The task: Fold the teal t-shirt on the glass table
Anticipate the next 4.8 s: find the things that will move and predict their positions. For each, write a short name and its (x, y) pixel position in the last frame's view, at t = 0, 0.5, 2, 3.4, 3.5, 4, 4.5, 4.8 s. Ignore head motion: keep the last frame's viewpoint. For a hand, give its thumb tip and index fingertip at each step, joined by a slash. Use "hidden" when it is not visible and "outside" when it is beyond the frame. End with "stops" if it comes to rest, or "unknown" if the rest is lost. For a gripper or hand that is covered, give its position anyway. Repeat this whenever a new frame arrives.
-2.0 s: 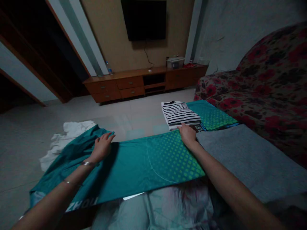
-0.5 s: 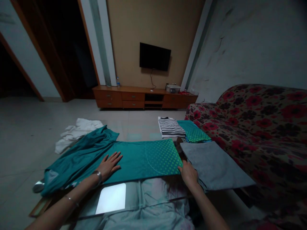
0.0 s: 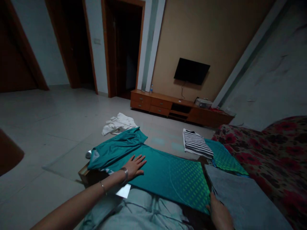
teal t-shirt with white lettering: (145, 167) (143, 174) (127, 175) (124, 175) (123, 175) (132, 176) (133, 173) (133, 173)
left hand: (144, 173)/(147, 162) (143, 189)/(146, 173) unknown

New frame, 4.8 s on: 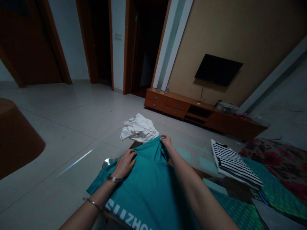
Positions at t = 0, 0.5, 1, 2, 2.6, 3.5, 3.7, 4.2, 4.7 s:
teal t-shirt with white lettering: (158, 197) (164, 201) (165, 201) (157, 194) (156, 193) (157, 194) stops
left hand: (135, 160)/(138, 155) (136, 159)/(138, 155) (136, 159)/(138, 155) (130, 155)/(133, 154) (134, 150)/(134, 148) (137, 153)/(134, 152) (138, 149)/(135, 150) (136, 151)/(134, 150) (137, 152)/(136, 151)
right hand: (160, 140)/(161, 136) (161, 151)/(161, 145) (169, 151)/(172, 151) (159, 138)/(159, 138) (163, 138)/(161, 134) (162, 138)/(160, 136) (161, 136)/(160, 137) (157, 137)/(160, 140) (158, 142)/(158, 140)

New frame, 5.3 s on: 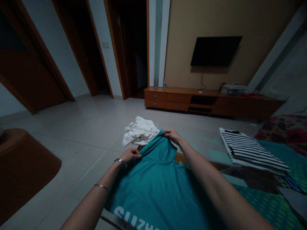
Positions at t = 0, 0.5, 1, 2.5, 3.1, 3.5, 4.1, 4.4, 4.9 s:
teal t-shirt with white lettering: (169, 198) (169, 198) (169, 197) (187, 214) (189, 214) (188, 210) (187, 209) (190, 208) (194, 208)
left hand: (142, 156)/(138, 156) (139, 153)/(135, 153) (141, 155)/(142, 156) (131, 172)/(136, 164) (132, 171)/(136, 163) (132, 171)/(136, 163) (128, 166)/(131, 160) (149, 168)/(152, 158) (143, 167)/(139, 159)
right hand: (163, 135)/(162, 132) (159, 133)/(159, 132) (159, 133)/(158, 131) (175, 183)/(168, 180) (186, 186)/(177, 189) (175, 173)/(171, 167) (179, 167)/(174, 164) (159, 173)/(158, 162) (159, 181)/(158, 170)

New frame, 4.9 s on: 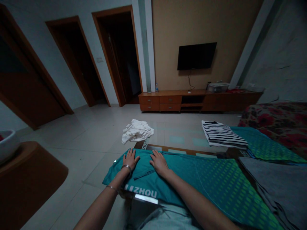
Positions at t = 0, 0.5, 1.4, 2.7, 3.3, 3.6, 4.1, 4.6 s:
teal t-shirt with white lettering: (177, 177) (176, 181) (177, 182) (176, 180) (170, 176) (174, 176) stops
left hand: (138, 155)/(136, 151) (138, 180)/(139, 178) (137, 173)/(137, 175) (135, 158)/(131, 151) (121, 161)/(123, 153) (143, 157)/(144, 152) (165, 158)/(165, 152) (166, 159)/(166, 155)
right hand: (150, 162)/(150, 155) (156, 172)/(155, 168) (158, 168)/(158, 168) (153, 164)/(153, 156) (166, 181)/(164, 170) (181, 172)/(179, 167) (169, 154)/(168, 154) (170, 151)/(168, 151)

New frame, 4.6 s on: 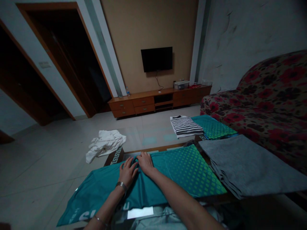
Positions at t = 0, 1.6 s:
left hand: (136, 168)/(137, 163) (136, 165)/(133, 158)
right hand: (139, 159)/(138, 159) (152, 166)/(149, 160)

